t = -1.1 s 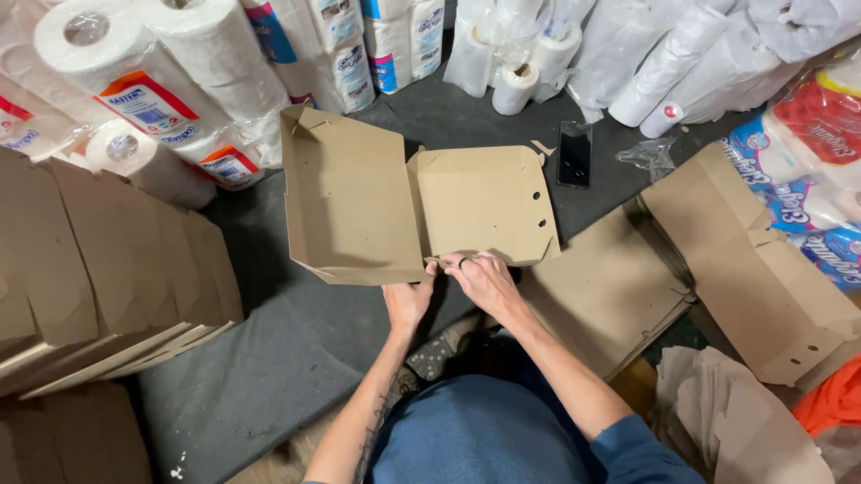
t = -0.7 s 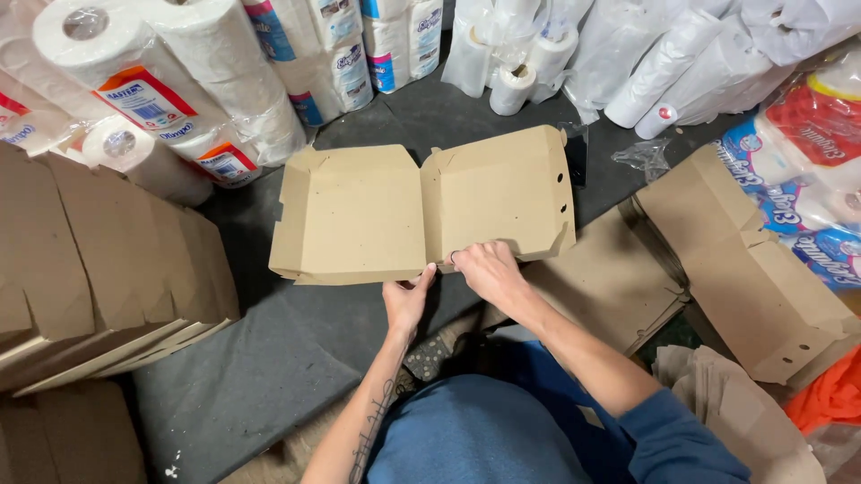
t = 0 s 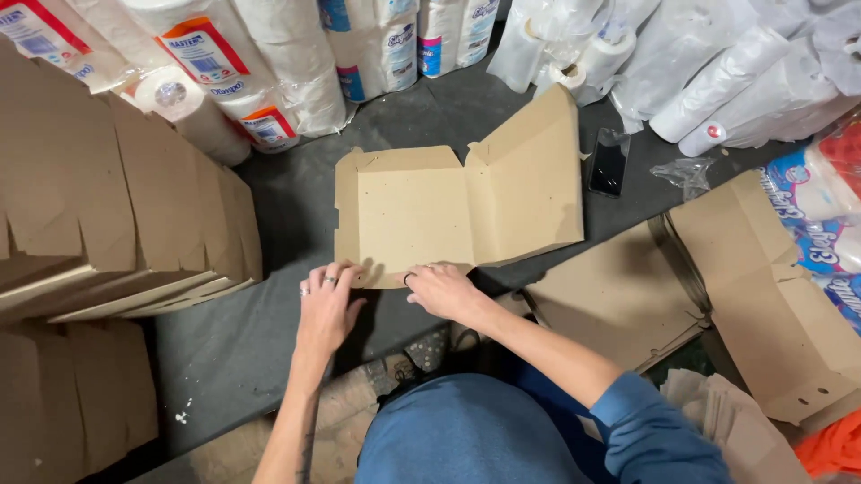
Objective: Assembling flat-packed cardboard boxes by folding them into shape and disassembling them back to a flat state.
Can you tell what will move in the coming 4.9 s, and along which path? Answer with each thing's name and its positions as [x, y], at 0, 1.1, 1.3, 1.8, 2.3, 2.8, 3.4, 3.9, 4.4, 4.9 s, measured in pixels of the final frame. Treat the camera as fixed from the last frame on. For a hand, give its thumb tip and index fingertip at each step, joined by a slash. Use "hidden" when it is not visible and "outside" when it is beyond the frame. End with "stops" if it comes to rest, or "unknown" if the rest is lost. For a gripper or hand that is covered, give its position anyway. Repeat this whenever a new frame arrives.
brown cardboard box with hinged lid: [471, 208] [465, 207] [465, 207] [467, 206] [473, 213] [424, 210] [382, 199] [379, 200] [445, 203] [460, 209]
left hand: [366, 302]/[365, 273] [356, 276]/[358, 266] [366, 274]/[361, 261] [382, 286]/[369, 282] [449, 331]/[451, 326] [427, 301]/[416, 288] [447, 268]/[436, 254] [442, 273]/[437, 258] [394, 283]/[392, 272] [408, 266]/[406, 269]
right hand: [414, 298]/[416, 287] [404, 262]/[402, 266] [404, 261]/[401, 267] [413, 289]/[424, 293] [487, 308]/[504, 278] [525, 243]/[521, 220] [508, 274]/[505, 269] [488, 268]/[497, 273] [571, 226]/[558, 215] [468, 282]/[467, 273]

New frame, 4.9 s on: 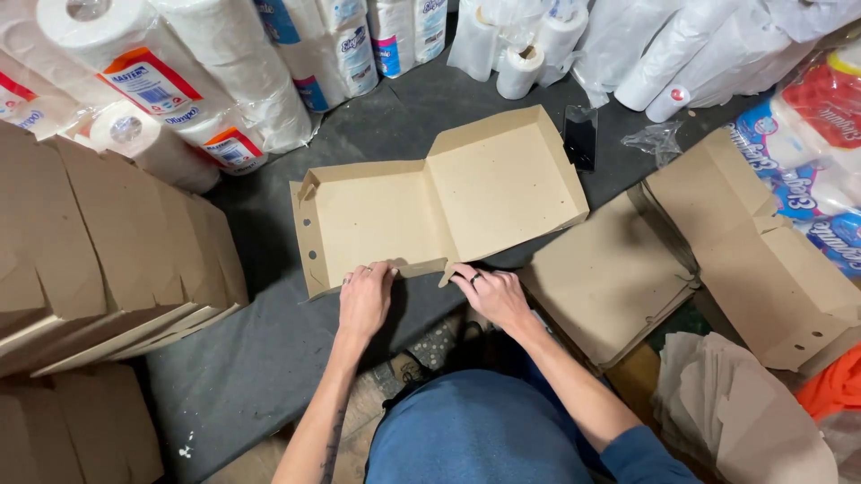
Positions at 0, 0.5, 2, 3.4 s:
brown cardboard box with hinged lid: [437, 208] [434, 205] [396, 178] [395, 180]
left hand: [394, 272]/[393, 275] [396, 275]/[397, 276] [457, 289]/[451, 278] [323, 313]/[334, 310]
right hand: [455, 280]/[453, 271] [434, 268]/[441, 275] [478, 296]/[470, 272] [447, 286]/[449, 282]

